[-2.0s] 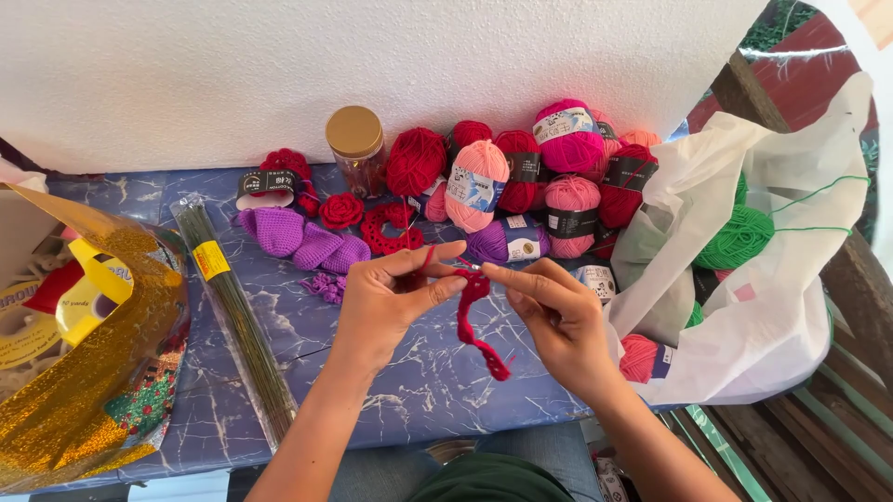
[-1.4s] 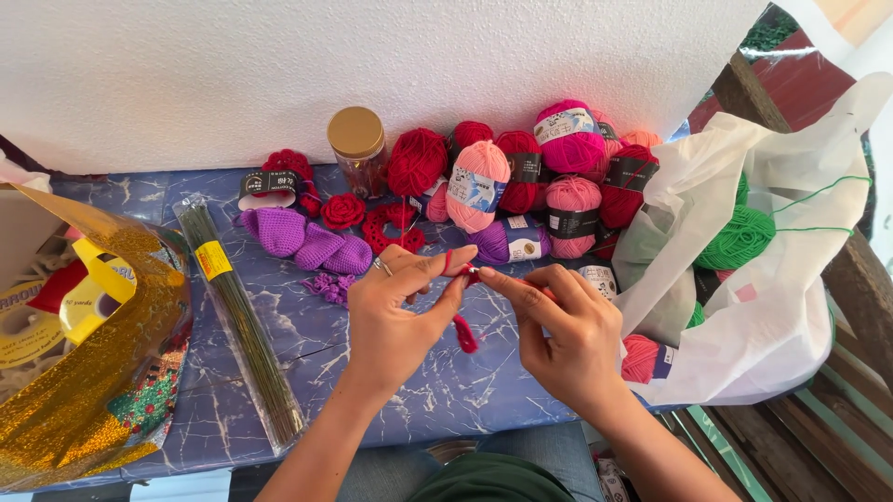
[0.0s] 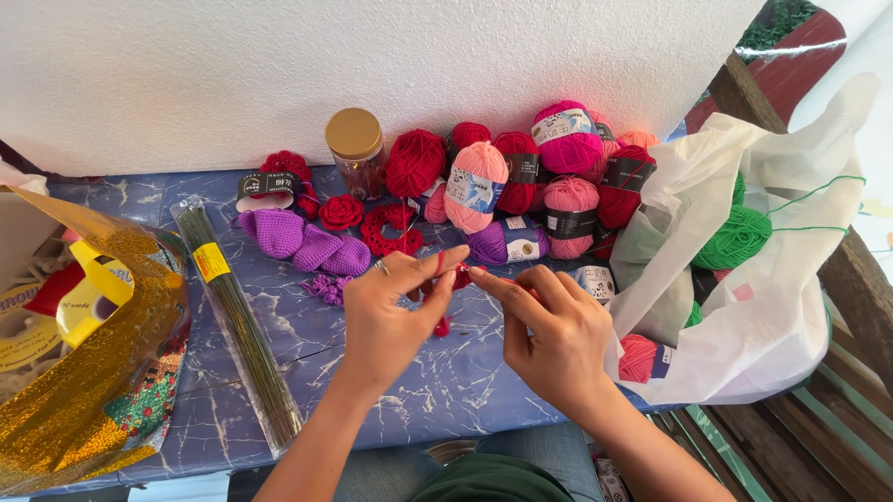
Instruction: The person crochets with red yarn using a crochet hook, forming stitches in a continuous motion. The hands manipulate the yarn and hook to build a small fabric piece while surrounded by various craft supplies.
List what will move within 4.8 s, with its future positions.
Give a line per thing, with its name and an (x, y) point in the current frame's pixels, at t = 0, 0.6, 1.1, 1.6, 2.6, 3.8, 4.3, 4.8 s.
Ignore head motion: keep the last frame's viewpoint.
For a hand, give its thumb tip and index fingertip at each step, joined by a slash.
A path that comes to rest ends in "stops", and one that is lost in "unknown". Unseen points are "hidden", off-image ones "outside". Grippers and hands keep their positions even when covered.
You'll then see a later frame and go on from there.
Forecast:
crochet hook with red handle: (508, 284) (507, 287) (479, 308) (501, 285) (505, 283) (499, 282) (492, 297) (511, 283)
red crocheted strip: (442, 314) (442, 314) (447, 328) (420, 320) (420, 311) (441, 317) stops
left hand: (453, 276)/(462, 253) (462, 278)/(461, 250) (462, 269)/(468, 252) (444, 271)/(441, 239) (446, 276)/(441, 250) (462, 287)/(449, 248) (461, 283)/(475, 273) (452, 286)/(443, 235)
right hand: (514, 291)/(471, 273) (512, 294)/(470, 281) (473, 283)/(472, 269) (492, 285)/(471, 259) (499, 280)/(472, 268) (487, 280)/(478, 259) (483, 289)/(455, 264) (501, 288)/(494, 246)

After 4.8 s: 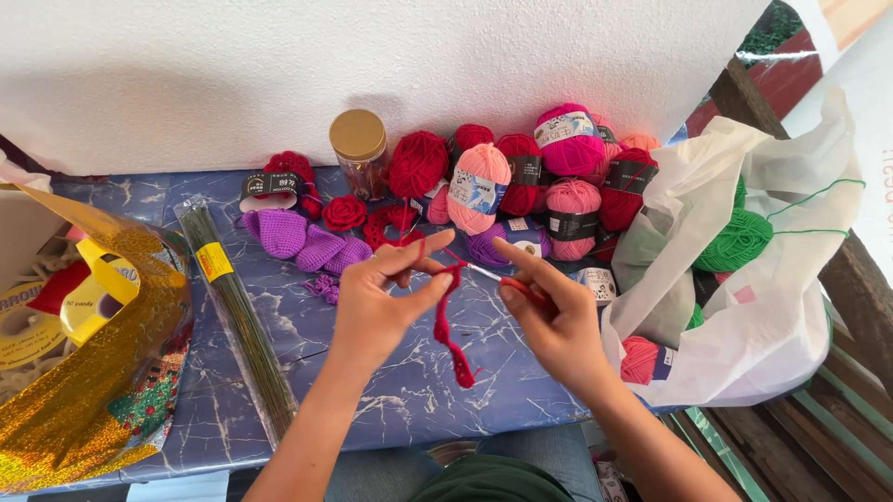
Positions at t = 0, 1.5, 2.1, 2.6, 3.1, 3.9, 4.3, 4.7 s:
crochet hook with red handle: (513, 284) (512, 287) (505, 280) (503, 291) (507, 285) (494, 286) (515, 286) (491, 284)
red crocheted strip: (444, 321) (425, 298) (455, 305) (453, 303) (442, 308) (438, 319) (431, 309) (457, 285)
left hand: (455, 286)/(446, 236) (466, 287)/(460, 247) (461, 273)/(441, 224) (472, 286)/(469, 245) (459, 287)/(449, 251) (467, 285)/(449, 235) (456, 285)/(447, 252) (480, 299)/(456, 232)
right hand: (503, 289)/(497, 247) (516, 289)/(479, 277) (499, 277)/(486, 252) (493, 290)/(473, 271) (509, 285)/(480, 268) (486, 288)/(496, 270) (505, 289)/(485, 272) (485, 280)/(470, 247)

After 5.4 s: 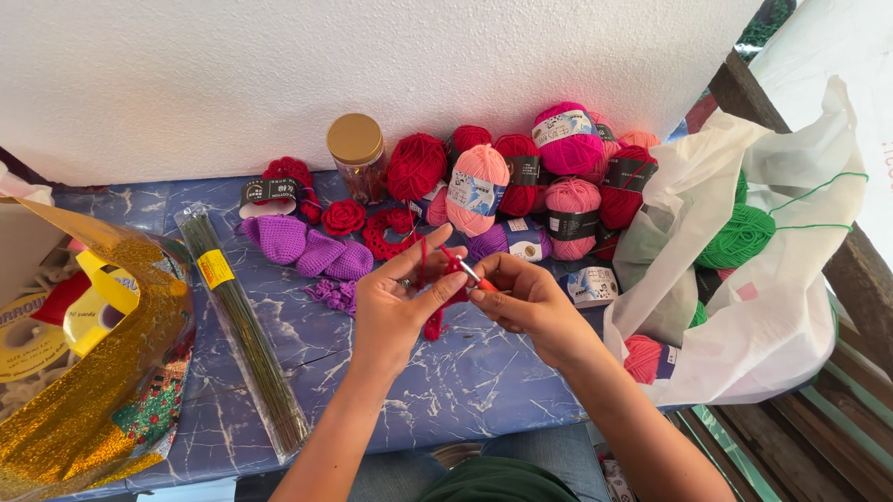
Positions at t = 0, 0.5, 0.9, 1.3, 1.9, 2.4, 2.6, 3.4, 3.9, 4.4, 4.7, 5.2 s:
crochet hook with red handle: (487, 289) (489, 289) (481, 294) (508, 290) (510, 288) (493, 283) (487, 285) (496, 284) (493, 282) (499, 286) (495, 275) (504, 279)
red crocheted strip: (438, 310) (431, 320) (457, 305) (445, 314) (449, 321) (452, 300) (455, 312) (455, 298) (442, 297) (432, 314) (415, 306) (421, 291)
left hand: (470, 278)/(449, 228) (465, 284)/(441, 231) (462, 288)/(455, 241) (456, 289)/(445, 240) (452, 293)/(444, 244) (449, 277)/(449, 238) (454, 287)/(442, 239) (470, 304)/(447, 234) (463, 294)/(449, 240) (462, 287)/(468, 262) (442, 276)/(427, 227) (456, 282)/(435, 226)
right hand: (473, 297)/(471, 283) (484, 287)/(466, 244) (477, 294)/(471, 249) (499, 293)/(490, 248) (501, 289)/(492, 250) (479, 284)/(473, 279) (473, 289)/(468, 290) (489, 279)/(472, 272) (474, 279)/(472, 272) (473, 283)/(459, 257) (487, 277)/(469, 251) (501, 282)/(467, 268)

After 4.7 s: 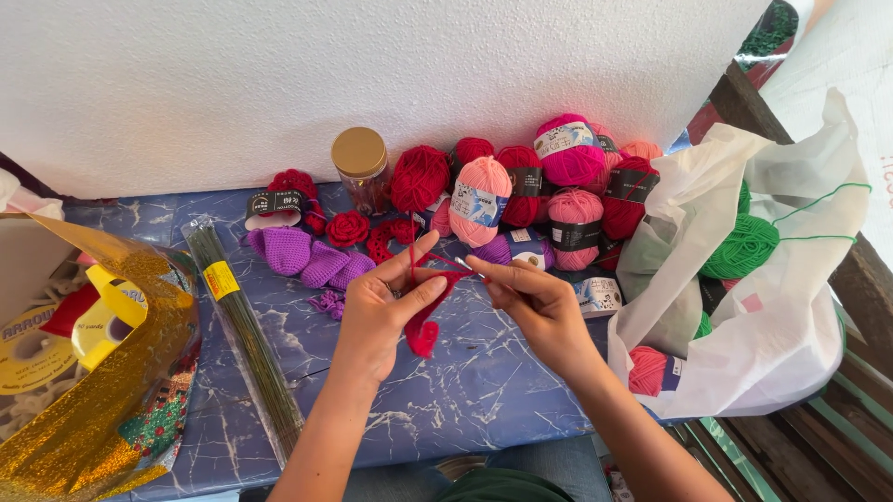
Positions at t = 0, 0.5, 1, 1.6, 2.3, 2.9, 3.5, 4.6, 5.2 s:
crochet hook with red handle: (500, 284) (509, 288) (490, 299) (485, 304) (510, 298) (483, 302) (506, 305) (491, 288) (485, 294)
red crocheted strip: (420, 315) (427, 300) (454, 337) (437, 368) (428, 329) (439, 353) (425, 351) (422, 303) (429, 302)
left hand: (447, 286)/(432, 237) (461, 292)/(441, 236) (466, 285)/(469, 257) (463, 292)/(476, 265) (446, 289)/(444, 260) (470, 305)/(481, 276) (459, 305)/(464, 265) (448, 277)/(451, 252) (468, 290)/(472, 260)
right hand: (492, 286)/(474, 260) (506, 291)/(472, 278) (482, 300)/(474, 290) (484, 297)/(468, 280) (501, 299)/(480, 280) (487, 302)/(474, 287) (498, 305)/(474, 279) (500, 299)/(467, 284) (485, 291)/(479, 276)

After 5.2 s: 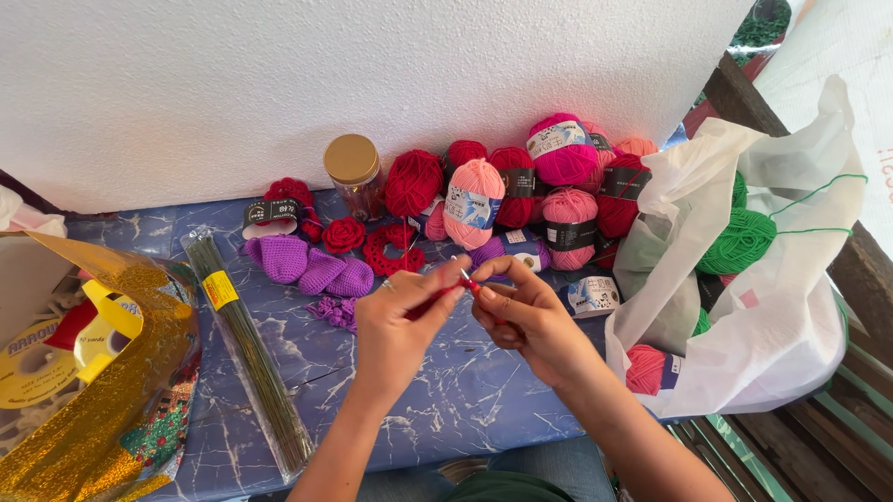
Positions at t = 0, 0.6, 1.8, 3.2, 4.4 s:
crochet hook with red handle: (481, 296) (504, 295) (492, 292) (486, 297) (494, 304)
red crocheted strip: (424, 305) (408, 356) (424, 304) (408, 341) (413, 389)
left hand: (463, 292)/(465, 262) (440, 286)/(436, 256) (465, 296)/(471, 262) (458, 292)/(457, 265) (464, 295)/(475, 281)

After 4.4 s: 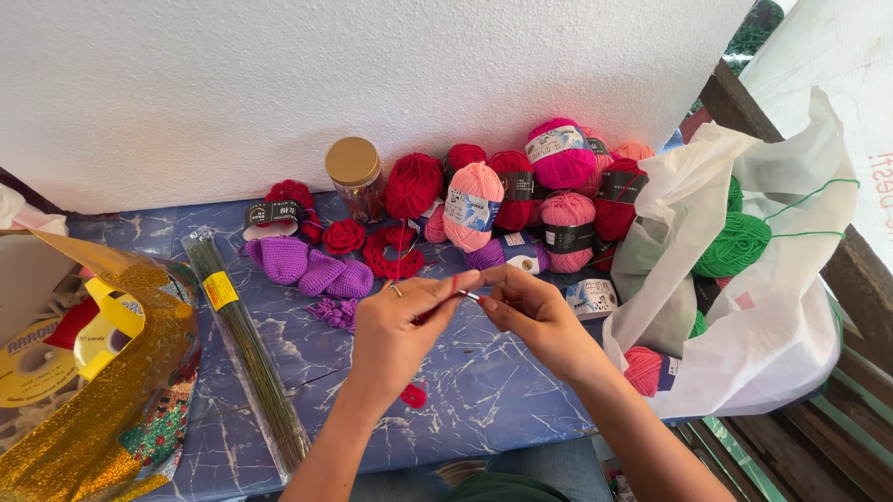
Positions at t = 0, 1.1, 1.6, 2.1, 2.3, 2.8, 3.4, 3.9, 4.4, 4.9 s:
crochet hook with red handle: (494, 305) (503, 291) (498, 289) (498, 294) (502, 293) (494, 304) (498, 298) (505, 305) (509, 299) (518, 306)
red crocheted strip: (413, 389) (430, 333) (425, 299) (439, 336) (409, 294) (412, 305) (439, 323) (411, 340) stops
left hand: (464, 296)/(475, 282) (456, 308)/(452, 262) (452, 292)/(459, 257) (454, 295)/(464, 257) (437, 288)/(435, 247) (462, 305)/(451, 264) (465, 304)/(450, 262) (456, 316)/(455, 283) (446, 303)/(451, 269) (459, 326)/(453, 275)
right hand: (485, 300)/(466, 280) (499, 293)/(476, 290) (498, 293)/(481, 294) (477, 295)/(489, 253) (495, 297)/(465, 275) (491, 305)/(465, 286) (485, 302)/(477, 276) (498, 305)/(484, 296) (493, 298)/(480, 291) (501, 299)/(486, 296)

